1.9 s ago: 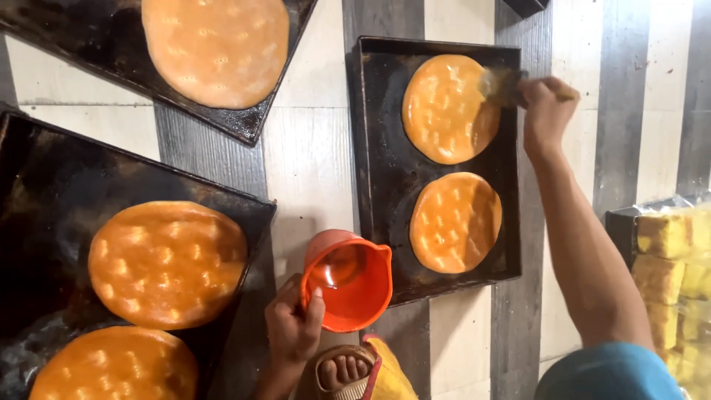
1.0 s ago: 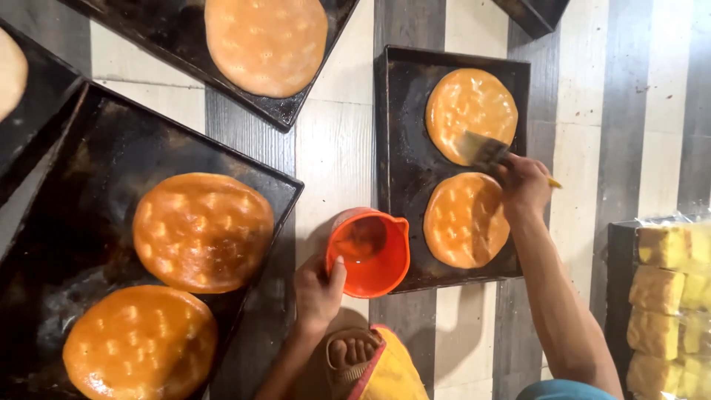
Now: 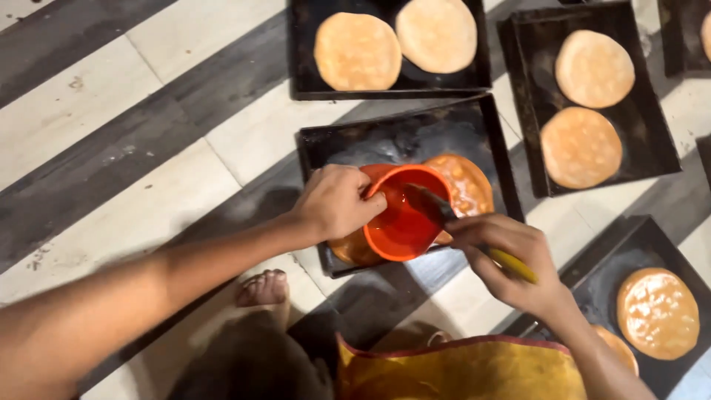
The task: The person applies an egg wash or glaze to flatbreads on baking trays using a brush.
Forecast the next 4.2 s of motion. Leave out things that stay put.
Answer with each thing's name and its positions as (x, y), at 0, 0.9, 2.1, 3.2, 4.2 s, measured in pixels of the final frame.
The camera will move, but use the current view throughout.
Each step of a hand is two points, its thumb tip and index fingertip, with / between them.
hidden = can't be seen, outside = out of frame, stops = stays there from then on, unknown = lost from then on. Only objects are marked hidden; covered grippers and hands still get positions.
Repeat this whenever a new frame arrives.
orange plastic jug: (405, 212) (226, 84) (219, 81) stops
yellow-handled brush: (461, 230) (369, 73) (317, 16) (348, 2) (324, 34)
left hand: (380, 200)/(361, 199) (201, 92)/(208, 109) (188, 49)/(174, 46) stops
right hand: (472, 246)/(461, 242) (397, 75)/(388, 72) (327, 11)/(323, 19) (348, 19)/(342, 20) (346, 32)/(338, 32)

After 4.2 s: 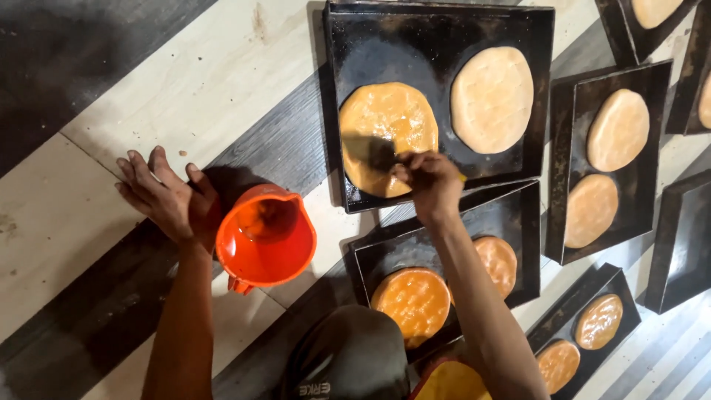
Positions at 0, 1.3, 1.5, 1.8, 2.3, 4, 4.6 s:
yellow-handled brush: (398, 160) (391, 185) (405, 217) (282, 255) (417, 267) (540, 138) (533, 131)
left hand: (188, 167)/(156, 152) (190, 165)/(148, 153) (186, 163)/(153, 149) (186, 168)/(152, 152) (191, 169)/(166, 155) (190, 177)/(162, 165) (208, 198)/(184, 186)
right hand: (430, 165)/(421, 167) (402, 189)/(387, 190) (420, 242)/(405, 242) (301, 271)/(280, 260) (448, 261)/(425, 257) (553, 130)/(548, 129) (543, 125)/(537, 122)

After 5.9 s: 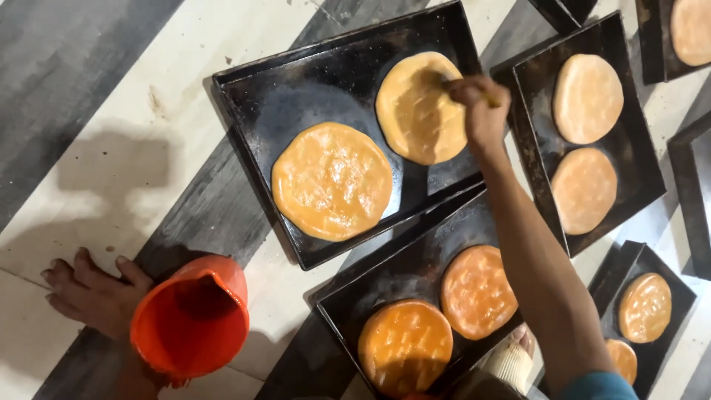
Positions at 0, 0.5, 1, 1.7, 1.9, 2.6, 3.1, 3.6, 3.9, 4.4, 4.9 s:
orange plastic jug: (191, 319) (191, 319) (191, 319) (191, 319) (186, 327) (208, 251) (444, 374) outside (560, 344) (571, 257) (542, 214)
yellow-handled brush: (459, 88) (407, 133) (481, 187) outside outside outside outside outside (615, 350) (692, 309) (706, 228)
left hand: (129, 273)/(98, 265) (122, 270)/(88, 262) (123, 265)/(86, 261) (119, 309)/(135, 293) (149, 337)/(149, 310) (132, 250)/(118, 203) (400, 382)/(410, 353) outside (537, 351)/(544, 313) (559, 263)/(561, 235) (535, 231)/(536, 206)
right hand: (465, 93)/(449, 100) (427, 123)/(411, 121) (493, 194)/(478, 190) outside outside outside outside outside (631, 357)/(614, 349) (696, 323)/(687, 321) (708, 238)/(696, 238)

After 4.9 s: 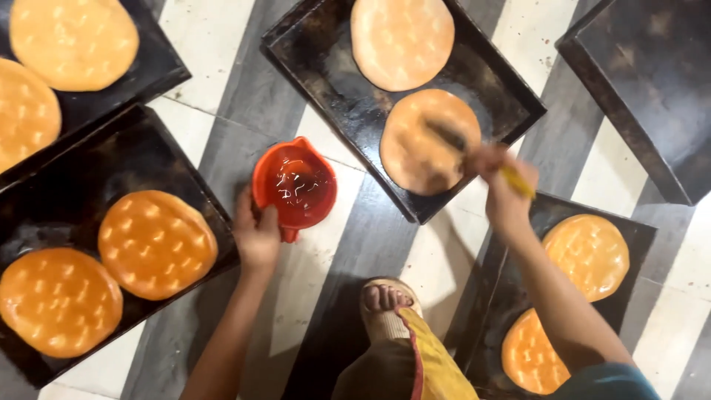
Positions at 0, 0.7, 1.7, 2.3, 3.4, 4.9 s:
yellow-handled brush: (475, 152) (451, 123) (475, 145) (446, 167) (435, 110) (401, 21)
left hand: (274, 207)/(268, 181) (272, 197)/(275, 180) (263, 200)/(273, 188) (264, 225)/(278, 219) (306, 227)/(297, 215) (297, 208)/(285, 202)
right hand: (481, 164)/(469, 167) (449, 145)/(440, 153) (484, 165)/(471, 170) (457, 174)/(446, 179) (441, 129)/(430, 134) (423, 3)/(419, 5)

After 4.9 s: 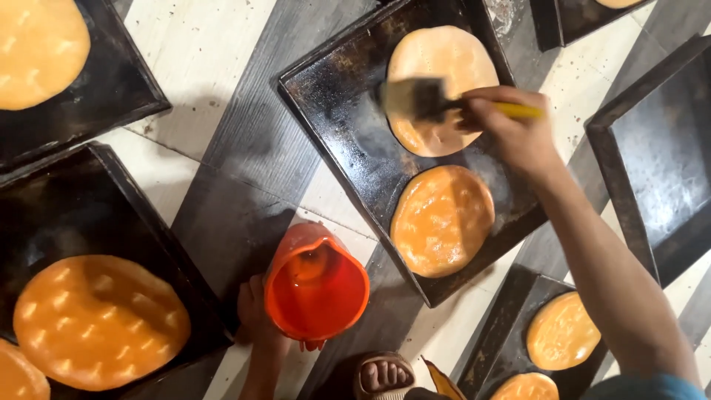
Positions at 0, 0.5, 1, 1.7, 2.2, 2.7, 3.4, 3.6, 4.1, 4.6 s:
orange plastic jug: (315, 284) (315, 284) (315, 284) (315, 284) (315, 284) (315, 284) (315, 284) (319, 283) (247, 334) outside
yellow-handled brush: (455, 103) (502, 32) (472, 131) (547, 107) (525, 108) (445, 190) (486, 160) (429, 302) (279, 354) outside
left hand: (288, 283)/(275, 276) (288, 284)/(278, 279) (287, 284)/(281, 285) (293, 291)/(279, 281) (295, 285)/(276, 287) (290, 285)/(275, 282) (266, 292)/(262, 281) (296, 310)/(264, 283) (183, 366)/(183, 313) outside
right hand: (490, 95)/(480, 90) (495, 41)/(489, 37) (499, 123)/(488, 119) (547, 112)/(539, 109) (528, 124)/(516, 117) (477, 185)/(467, 185) (500, 165)/(490, 152) (449, 305)/(432, 295) (275, 361)/(280, 343) outside/(39, 394)

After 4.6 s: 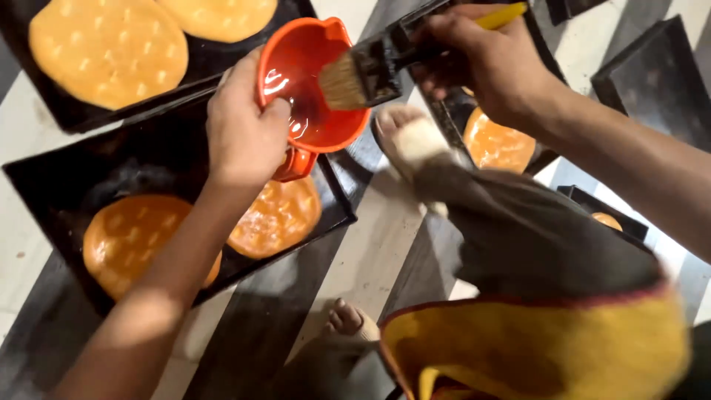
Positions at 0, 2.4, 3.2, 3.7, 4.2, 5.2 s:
orange plastic jug: (313, 89) hidden (246, 59) (250, 68) (300, 58) (317, 48)
yellow-handled brush: (411, 56) outside outside outside outside outside
right hand: (439, 19)/(422, 38) outside outside outside outside outside

